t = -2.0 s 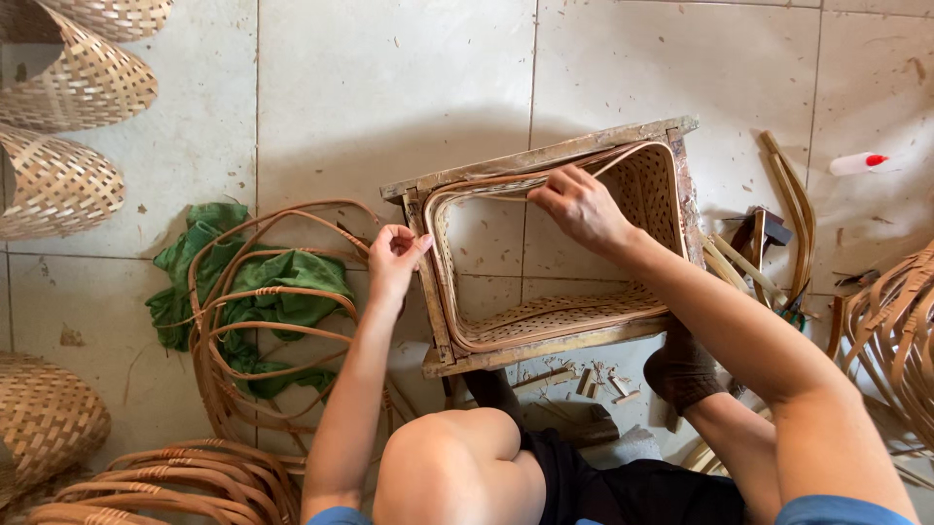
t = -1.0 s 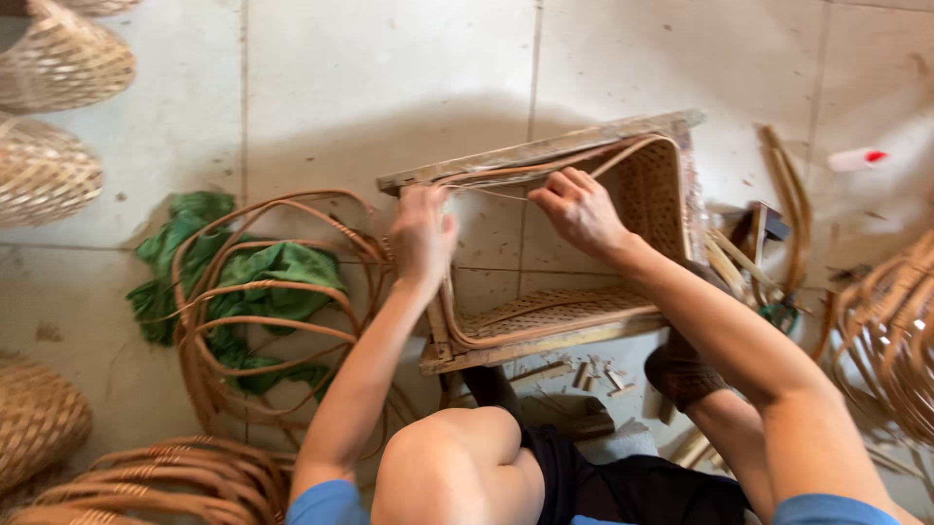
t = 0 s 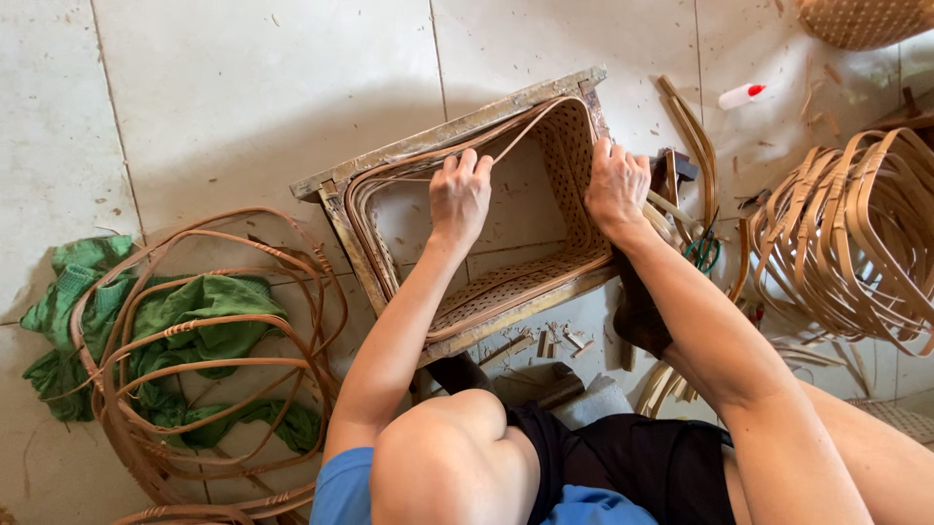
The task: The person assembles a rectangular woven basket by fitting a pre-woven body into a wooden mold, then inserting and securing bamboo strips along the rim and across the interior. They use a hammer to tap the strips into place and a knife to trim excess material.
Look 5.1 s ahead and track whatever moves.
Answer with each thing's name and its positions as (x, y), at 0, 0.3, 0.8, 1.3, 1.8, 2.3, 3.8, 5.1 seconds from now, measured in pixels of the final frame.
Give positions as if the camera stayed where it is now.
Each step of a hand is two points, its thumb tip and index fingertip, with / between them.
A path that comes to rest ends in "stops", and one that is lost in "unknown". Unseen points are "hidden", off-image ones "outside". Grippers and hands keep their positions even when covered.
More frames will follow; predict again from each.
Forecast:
rectangular wooden mold: (479, 222) (479, 222) (479, 222) (479, 222) (492, 204) (491, 207) (488, 218) (493, 222)
rectangular woven basket body: (482, 222) (471, 219) (469, 216) (473, 216) (481, 229) (476, 241) (481, 237) (492, 227)
left hand: (477, 166)/(482, 160) (484, 187)/(481, 186) (466, 163)/(464, 181) (474, 166)/(464, 176) (486, 178)/(451, 120) (488, 179)/(441, 144) (487, 160)/(450, 138) (402, 345)/(398, 349)
right hand: (606, 164)/(604, 151) (596, 159)/(596, 152) (607, 162)/(613, 162) (630, 259)/(598, 238) (541, 313)/(536, 299) (474, 345)/(479, 329) (471, 331)/(477, 313) (523, 307)/(507, 296)

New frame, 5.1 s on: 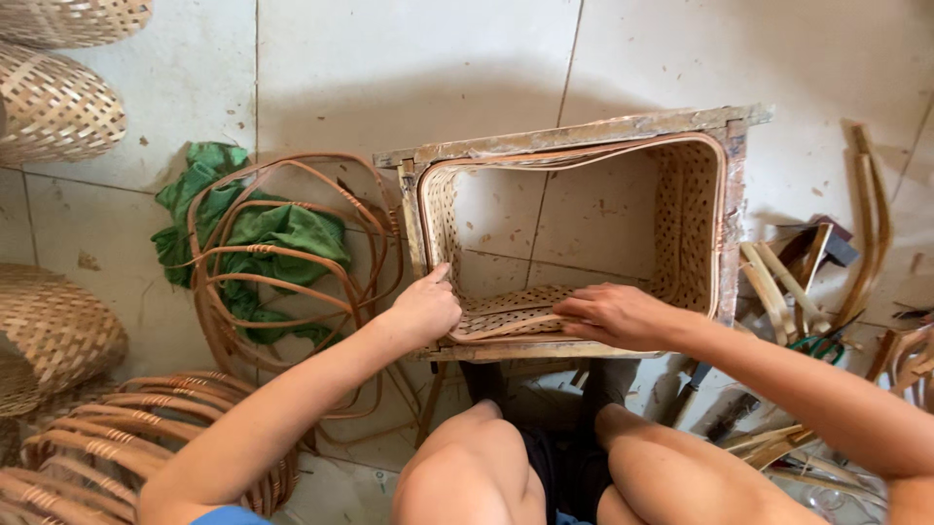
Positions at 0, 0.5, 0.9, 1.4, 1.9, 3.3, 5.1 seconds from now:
rectangular wooden mold: (572, 238) (575, 238) (581, 237) (576, 236) (548, 210) (513, 209) (552, 246)
rectangular woven basket body: (572, 238) (575, 238) (581, 237) (576, 236) (548, 210) (513, 209) (552, 246)
thin bamboo rim strip: (566, 165) (564, 165) (562, 167) (562, 165) (596, 160) stops
left hand: (446, 319)/(441, 321) (572, 350)/(587, 307) (577, 354)/(588, 311) (575, 352)/(587, 314) (526, 314)/(541, 263) (536, 332)/(543, 277) (578, 160)/(581, 161)
right hand: (572, 332)/(562, 313) (436, 250)/(450, 249) (432, 252)/(444, 253) (430, 252)/(444, 250) (566, 192)/(564, 185) (837, 240)/(825, 228) outside

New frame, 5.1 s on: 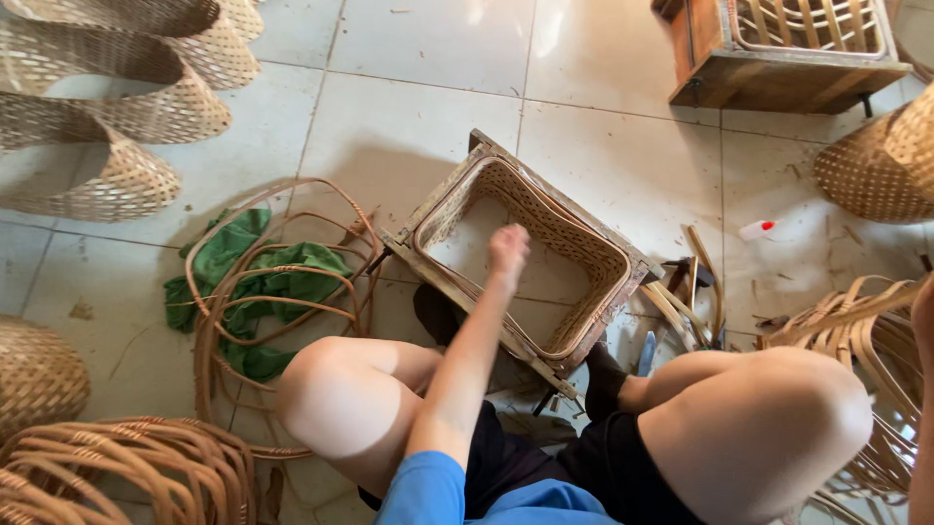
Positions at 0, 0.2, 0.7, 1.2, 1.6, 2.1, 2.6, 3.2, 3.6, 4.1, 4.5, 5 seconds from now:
long curved bamboo strip: (715, 284) (715, 284) (568, 221) (559, 227) (531, 247) (523, 250) (539, 237) (548, 218) stops
long curved bamboo strip: (693, 284) (693, 284) (693, 284) (693, 284) (693, 284) (693, 284) (693, 284) (685, 294) (742, 248) (518, 230) (528, 228) (521, 242)
left hand: (527, 219)/(528, 223) (447, 187)/(464, 196) (618, 267)/(616, 263) (609, 271)/(605, 272) (571, 274)/(572, 276) (567, 280)/(573, 281) (573, 271)/(565, 280) (554, 359)/(548, 348) (557, 355)/(549, 325) (571, 301)/(570, 295) (577, 306)/(574, 302) (573, 308)/(569, 293)
right hand: (926, 237)/(922, 227) (811, 162)/(790, 145) (537, 146)/(546, 146) (521, 167)/(538, 168) (487, 210)/(486, 204) (479, 223)/(478, 220) (520, 207)/(514, 185) (683, 249)/(693, 239) (712, 172)/(717, 153) (476, 189)/(486, 189) (492, 194)/(503, 194) (479, 207)/(494, 212)

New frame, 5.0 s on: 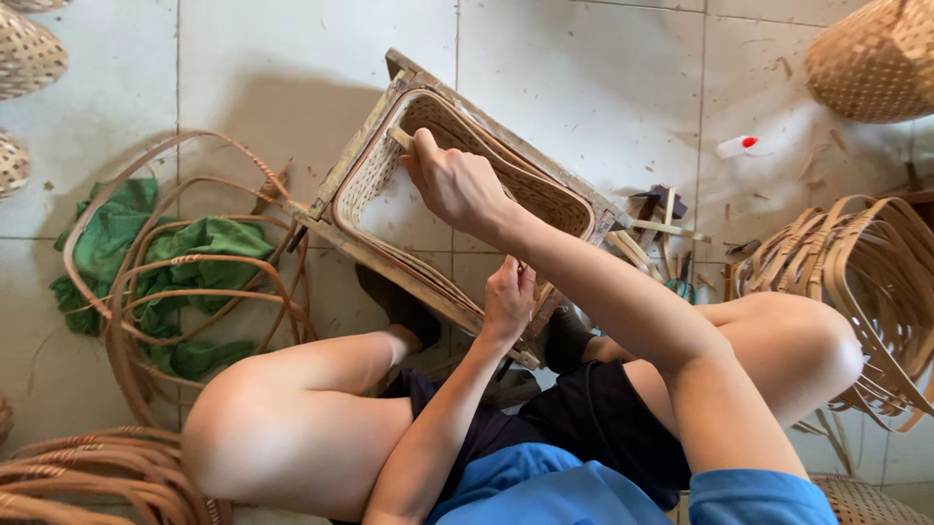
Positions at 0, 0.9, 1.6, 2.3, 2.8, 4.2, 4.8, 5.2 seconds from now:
rectangular wooden mold: (461, 211) (461, 211) (460, 183) (465, 156) (462, 172) (470, 181) (496, 184) (501, 183)
rectangular woven basket body: (461, 211) (461, 211) (460, 183) (464, 153) (458, 174) (468, 185) (497, 187) (503, 187)
long curved bamboo strip: (467, 197) (449, 209) (492, 160) stops
hammer with wooden handle: (645, 233) (645, 233) (645, 233) (645, 233) (645, 233) (680, 259) (506, 246) (491, 252)
left hand: (533, 261)/(528, 243) (515, 238)/(514, 240) (222, 266)/(173, 221) (457, 254)/(446, 209) (462, 283)/(443, 242) (499, 288)/(495, 253) (514, 274)/(511, 252) (523, 278)/(521, 248)
right hand: (412, 159)/(432, 162) (422, 191)/(408, 164) (510, 293)/(487, 262) (657, 167)/(660, 137) (636, 224)/(647, 233) (596, 245)/(598, 240) (468, 256)/(433, 224) (460, 261)/(414, 232)

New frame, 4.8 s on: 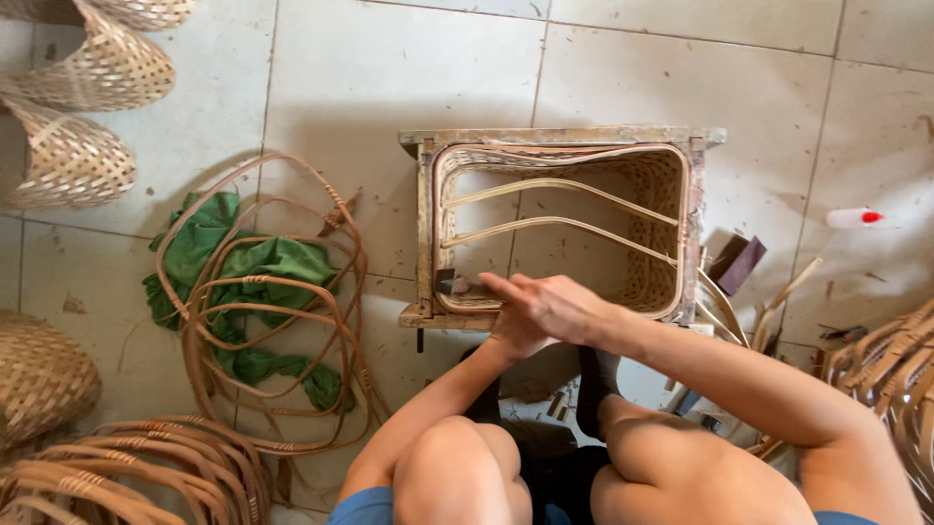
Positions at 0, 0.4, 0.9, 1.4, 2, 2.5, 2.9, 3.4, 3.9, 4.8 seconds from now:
rectangular wooden mold: (560, 230) (567, 231) (543, 238) (529, 235) (536, 230) (538, 231) (549, 228) stops
rectangular woven basket body: (560, 230) (569, 231) (538, 241) (512, 242) (521, 238) (526, 238) (532, 236) (536, 232) (541, 225) (541, 225)
thin bamboo rim strip: (560, 163) (560, 163) (560, 163) (560, 163) (560, 163) (560, 163) (560, 163) (554, 154) (538, 163) (538, 163)
short bamboo strip: hidden hidden hidden (783, 290) (754, 267) (628, 238) (617, 250) (615, 250) (751, 269) (710, 295)
hammer with wooden handle: (562, 303) (546, 304) (713, 146) (747, 243) (757, 241) stops
knife with dark blade and wooden handle: (695, 395) (695, 395) (695, 395) (695, 395) (695, 395) (695, 395) (695, 395) (695, 395) (695, 395) (674, 411)
left hand: (567, 320)/(567, 297) (576, 326)/(577, 295) (552, 346)/(554, 304) (551, 347)/(554, 310) (556, 349)/(557, 319) (560, 349)/(561, 313) (576, 281)/(566, 243) (556, 178)/(561, 174) (549, 178)/(548, 161) (503, 159)/(497, 153)
right hand: (521, 307)/(488, 270) (512, 307)/(469, 273) (686, 154)/(720, 109) (714, 226)/(743, 199) (783, 178)/(773, 167) (634, 155)/(616, 165) (605, 173)/(600, 184) (596, 178)/(603, 183) (761, 197)/(741, 198) (661, 382)/(678, 395)

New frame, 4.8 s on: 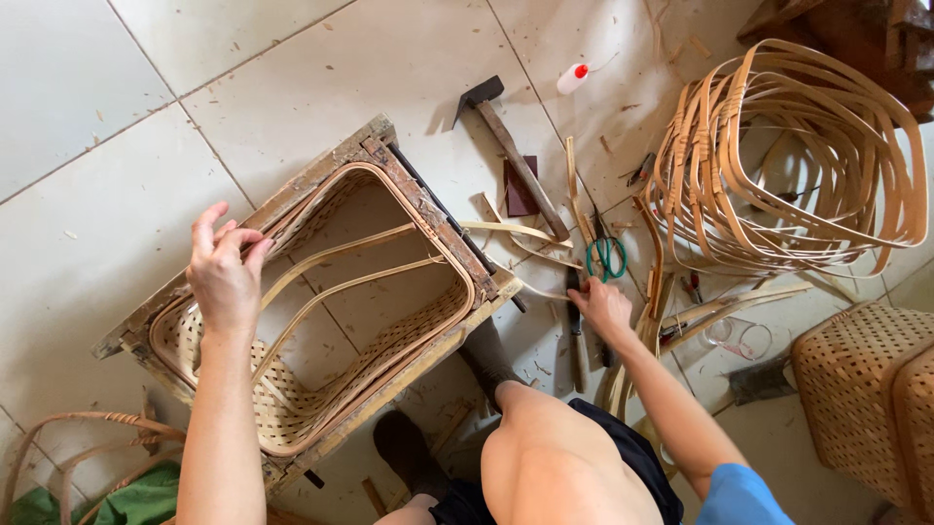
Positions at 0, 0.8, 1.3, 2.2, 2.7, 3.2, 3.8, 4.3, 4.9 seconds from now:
rectangular wooden mold: (314, 306) (314, 306) (314, 306) (314, 306) (314, 306) (325, 306) (337, 298) stops
rectangular woven basket body: (314, 306) (337, 304) (345, 305) (353, 304) (339, 306) (341, 297) stops
thin bamboo rim strip: (270, 248) (280, 246) (291, 242) (294, 245) (282, 250) (282, 250) (282, 250) (281, 239) (274, 241)
short bamboo strip: (514, 229) (514, 229) (514, 229) (514, 229) (514, 229) (523, 186) (402, 258) (420, 256) (417, 260)
knife with dark blade and wooden handle: (576, 324) (450, 133) (408, 95) (392, 73) (579, 183) (572, 187) stops
left hand: (265, 244)/(254, 245) (294, 229)/(286, 231) (304, 228)/(298, 230) (301, 227)/(294, 230) (447, 369)/(421, 344) (447, 357)/(428, 337) (452, 358)/(432, 338) (321, 216)/(311, 203) (314, 211)/(305, 212)
right hand: (562, 295)/(582, 292) (394, 164)/(390, 158) (378, 148)/(376, 145) (359, 137)/(376, 131) (503, 176)/(504, 161) (495, 124)/(490, 116) (366, 174)/(368, 185) (374, 190)/(381, 185) (371, 198)/(372, 195)

